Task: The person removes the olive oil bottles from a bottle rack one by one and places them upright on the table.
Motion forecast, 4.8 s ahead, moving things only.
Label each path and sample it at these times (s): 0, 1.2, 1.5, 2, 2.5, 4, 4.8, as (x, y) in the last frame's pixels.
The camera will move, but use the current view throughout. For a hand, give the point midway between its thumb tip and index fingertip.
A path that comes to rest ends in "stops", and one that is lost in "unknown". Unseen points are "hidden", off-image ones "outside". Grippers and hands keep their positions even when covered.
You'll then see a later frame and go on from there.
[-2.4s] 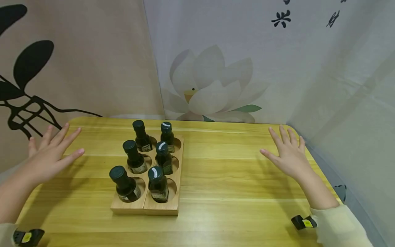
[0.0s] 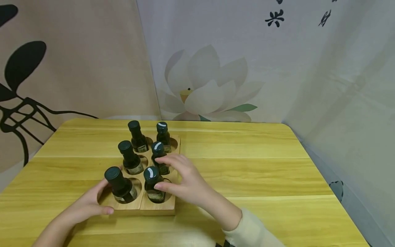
square dark green olive oil bottle with white-marked cap: (154, 185) (154, 186) (155, 185) (163, 175) (185, 154) (192, 132) (192, 143)
right hand: (152, 173) (144, 174) (145, 173) (156, 160) (180, 136) (188, 115) (187, 129)

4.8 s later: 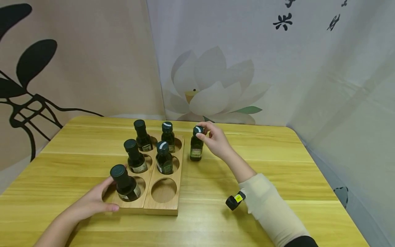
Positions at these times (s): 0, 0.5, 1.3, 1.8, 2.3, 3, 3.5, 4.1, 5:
square dark green olive oil bottle with white-marked cap: (164, 158) (164, 158) (164, 158) (164, 158) (166, 158) (168, 155) (179, 150) (205, 140) (223, 131)
right hand: (192, 130) (193, 130) (174, 138) (159, 146) (156, 148) (158, 143) (172, 138) (201, 127) (220, 117)

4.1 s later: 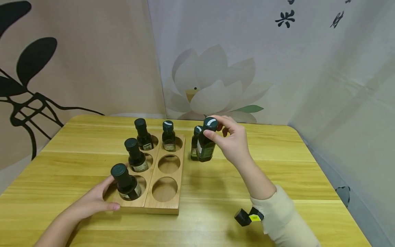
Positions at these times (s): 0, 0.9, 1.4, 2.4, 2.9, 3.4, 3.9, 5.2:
square dark green olive oil bottle with white-marked cap: (207, 140) (225, 130) (223, 133) (219, 145) stops
right hand: (202, 126) (221, 115) (220, 119) (215, 133) (217, 124) (184, 127) (165, 127) (161, 122)

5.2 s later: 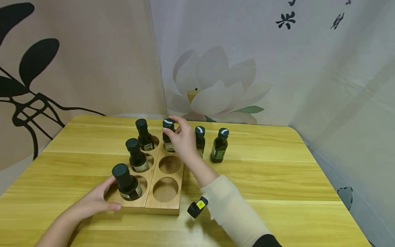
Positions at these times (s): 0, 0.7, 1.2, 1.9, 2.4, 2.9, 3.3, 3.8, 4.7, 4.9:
square dark green olive oil bottle with white-marked cap: (169, 136) (175, 131) (190, 135) (224, 136) (241, 138) (247, 135) (245, 136) (241, 143) (239, 145) (239, 145)
right hand: (162, 122) (168, 114) (185, 117) (223, 120) (242, 121) (247, 119) (246, 121) (241, 129) stops

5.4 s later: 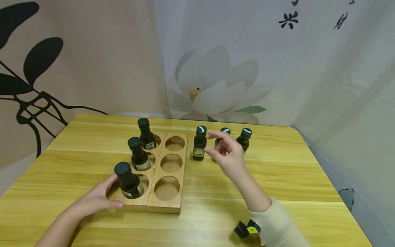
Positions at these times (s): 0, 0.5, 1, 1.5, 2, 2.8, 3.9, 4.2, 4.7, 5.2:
round dark olive oil bottle with white label: (129, 181) (129, 181) (129, 181) (128, 181) (128, 181) (138, 167) (191, 151) (198, 149) (200, 154) (200, 160)
right hand: (203, 142) (161, 156) (128, 167) (117, 171) (117, 171) (130, 153) (187, 137) (196, 135) (197, 141) (197, 147)

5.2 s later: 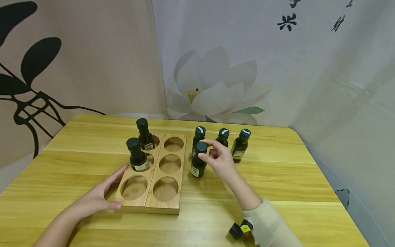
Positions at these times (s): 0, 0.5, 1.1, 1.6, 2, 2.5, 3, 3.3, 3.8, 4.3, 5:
round dark olive oil bottle with white label: (138, 155) (138, 155) (138, 155) (138, 155) (138, 155) (138, 155) (137, 155) (137, 155) (140, 152) (148, 150) (177, 155)
right hand: (196, 148) (196, 151) (195, 141) (159, 143) (138, 144) (131, 144) (128, 145) (129, 145) (130, 138) (139, 136) (172, 138)

